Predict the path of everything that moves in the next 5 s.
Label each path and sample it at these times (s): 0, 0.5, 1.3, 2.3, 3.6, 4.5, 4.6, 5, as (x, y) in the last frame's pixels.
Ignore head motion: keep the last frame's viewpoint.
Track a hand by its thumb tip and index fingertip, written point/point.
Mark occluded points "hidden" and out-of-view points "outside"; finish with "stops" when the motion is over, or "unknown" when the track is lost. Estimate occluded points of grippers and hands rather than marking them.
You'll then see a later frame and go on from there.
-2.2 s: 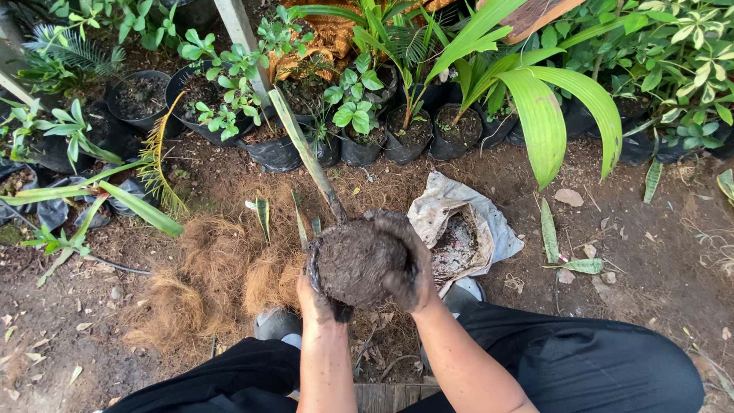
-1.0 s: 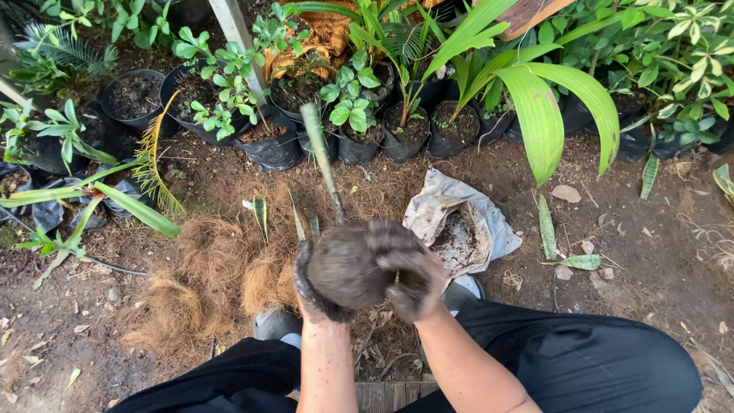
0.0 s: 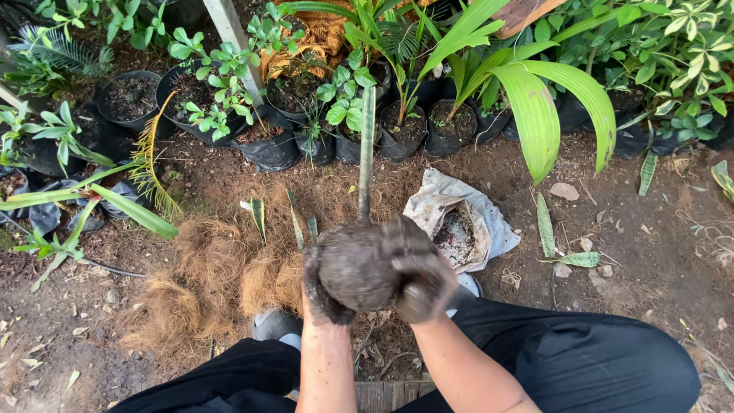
left hand: (312, 253)/(336, 238) (313, 248)/(336, 227) (323, 247)/(345, 233) (312, 250)/(342, 237) (309, 252)/(336, 239) (319, 256)/(353, 234) (317, 246)/(349, 234) (317, 258)/(338, 221)
right hand: (406, 286)/(391, 262) (390, 256)/(386, 230) (374, 288)/(373, 231) (399, 294)/(388, 262) (379, 283)/(379, 228) (397, 286)/(406, 240) (391, 282)/(382, 236) (370, 269)/(371, 230)

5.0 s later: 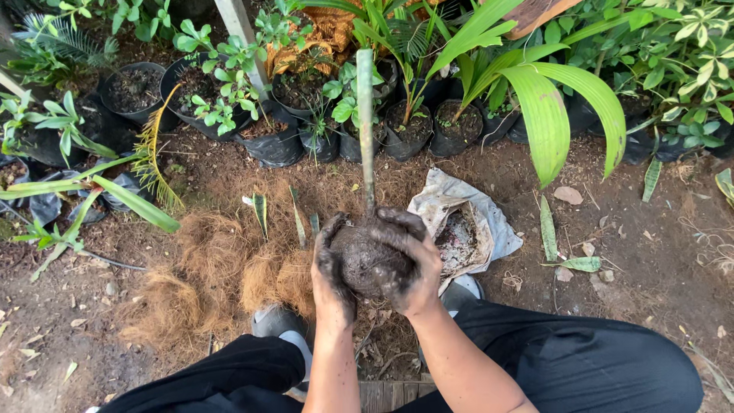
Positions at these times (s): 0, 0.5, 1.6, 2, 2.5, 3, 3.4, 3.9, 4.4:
left hand: (320, 256)/(341, 219) (319, 250)/(348, 239) (334, 246)/(348, 228) (353, 252)/(349, 220) (313, 247)/(347, 228) (331, 242)/(337, 223) (347, 253)/(346, 225) (330, 242)/(338, 234) (348, 258)/(344, 224)
right hand: (374, 269)/(375, 230) (427, 305)/(405, 260) (359, 291)/(390, 207) (368, 256)/(385, 213) (441, 276)/(411, 249) (415, 248)/(406, 226) (439, 260)/(422, 245) (408, 227)/(390, 215) (459, 250)/(426, 230)

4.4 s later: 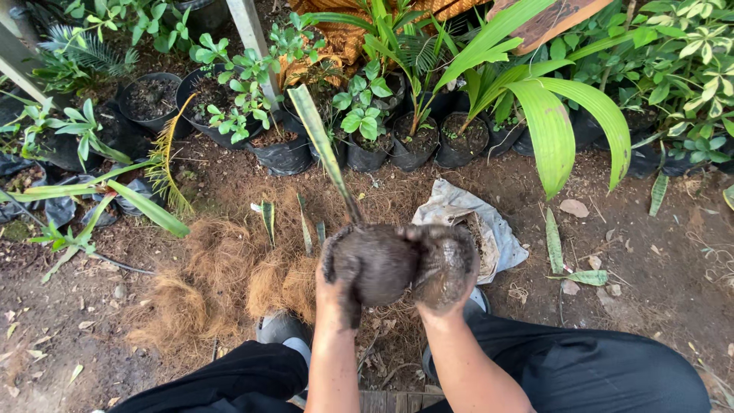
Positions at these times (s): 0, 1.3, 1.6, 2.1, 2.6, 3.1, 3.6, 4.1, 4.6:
mud ball with snake plant leaf: (376, 265) (365, 264) (370, 263) (372, 260) (360, 263) (377, 263) (378, 264) (381, 260) (373, 260)
left hand: (354, 265)/(351, 231) (318, 248)/(341, 236) (322, 253)/(327, 246) (362, 264)/(343, 227) (316, 256)/(338, 243) (329, 262)/(329, 220) (330, 252)/(350, 240) (334, 255)/(349, 232) (328, 249)/(345, 235)
right hand: (465, 260)/(433, 239) (424, 269)/(382, 216) (387, 258)/(382, 221) (377, 264)/(385, 235) (391, 237)/(372, 223) (395, 256)/(396, 224) (435, 277)/(411, 222) (407, 235)/(406, 216) (426, 263)/(417, 222)

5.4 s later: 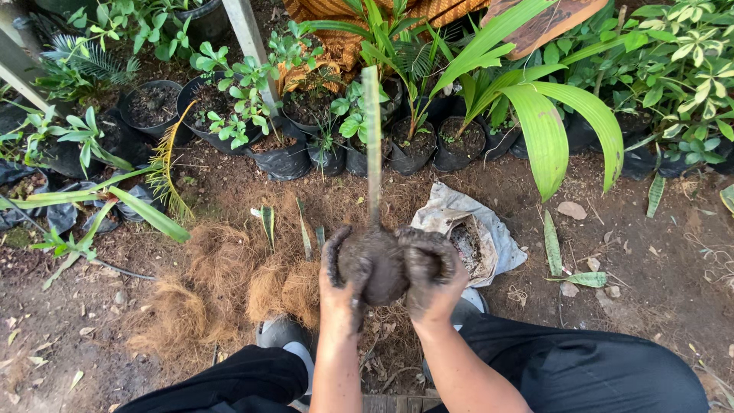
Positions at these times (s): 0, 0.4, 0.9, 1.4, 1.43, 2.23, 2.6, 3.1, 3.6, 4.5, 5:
mud ball with snake plant leaf: (376, 266) (361, 268) (377, 263) (365, 262) (366, 263) (369, 263) (366, 261) (376, 266) (366, 264) (359, 270) (374, 271)
left hand: (369, 264)/(349, 230) (312, 257)/(337, 244) (374, 272)/(350, 233) (320, 253)/(342, 240) (321, 254)/(340, 244) (329, 257)/(339, 241) (315, 255)/(333, 249) (367, 269)/(355, 233) (315, 253)/(341, 238) (310, 258)/(338, 244) (332, 279)/(338, 228)
right hand: (412, 251)/(416, 241) (411, 299)/(394, 229) (401, 257)/(412, 243) (402, 265)/(391, 217) (399, 268)/(389, 218) (441, 264)/(421, 248) (373, 275)/(380, 222) (406, 272)/(425, 260) (379, 273)/(379, 231) (376, 284)/(378, 234) (392, 283)/(399, 268)

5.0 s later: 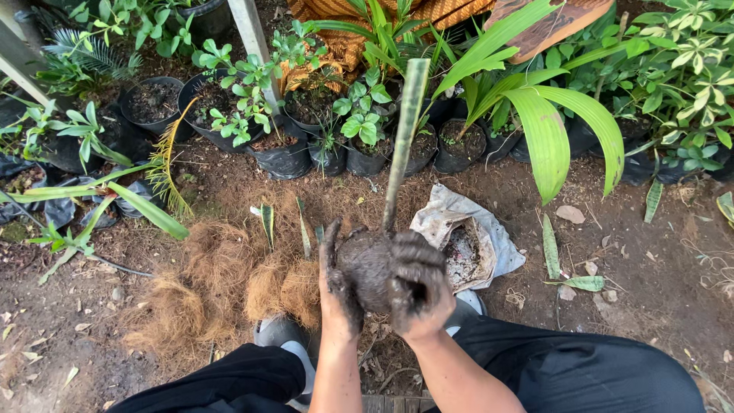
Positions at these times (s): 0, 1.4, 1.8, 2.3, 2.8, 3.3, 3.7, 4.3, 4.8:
left hand: (332, 279)/(338, 228) (364, 262)/(356, 232) (302, 265)/(339, 238) (375, 272)/(349, 240) (363, 273)/(331, 238) (315, 255)/(340, 238) (361, 265)/(326, 239) (318, 248)/(334, 235) (367, 266)/(341, 237)
right hand: (392, 283)/(399, 268) (432, 255)/(436, 234) (407, 256)/(380, 216) (427, 241)/(423, 232) (451, 248)/(435, 240) (412, 239)/(389, 223) (394, 244)/(391, 232) (407, 260)/(380, 218) (409, 245)/(406, 233)

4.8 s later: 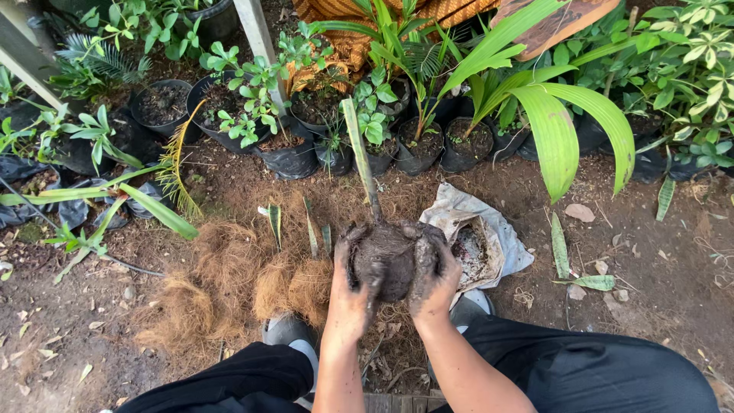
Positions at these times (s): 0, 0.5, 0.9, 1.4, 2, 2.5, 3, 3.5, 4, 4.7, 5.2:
mud ball with snake plant leaf: (387, 262) (364, 265) (376, 261) (376, 274) (369, 262) (371, 269) (372, 267) (376, 268) (378, 270) (378, 274) (373, 264)
left hand: (374, 266)/(348, 236) (322, 256)/(342, 234) (330, 252)/(336, 222) (373, 277)/(356, 238) (348, 265)/(325, 228) (330, 250)/(344, 237) (333, 253)/(349, 240) (344, 259)/(351, 241) (336, 258)/(351, 244) (343, 257)/(352, 236) (334, 253)/(343, 240)
right hand: (416, 245)/(412, 232) (391, 266)/(389, 225) (398, 265)/(394, 223) (392, 295)/(419, 268) (352, 282)/(380, 227) (380, 271)/(386, 241) (381, 256)/(382, 230) (447, 262)/(427, 253) (404, 255)/(396, 230) (443, 283)/(424, 258) (378, 261)/(387, 227)

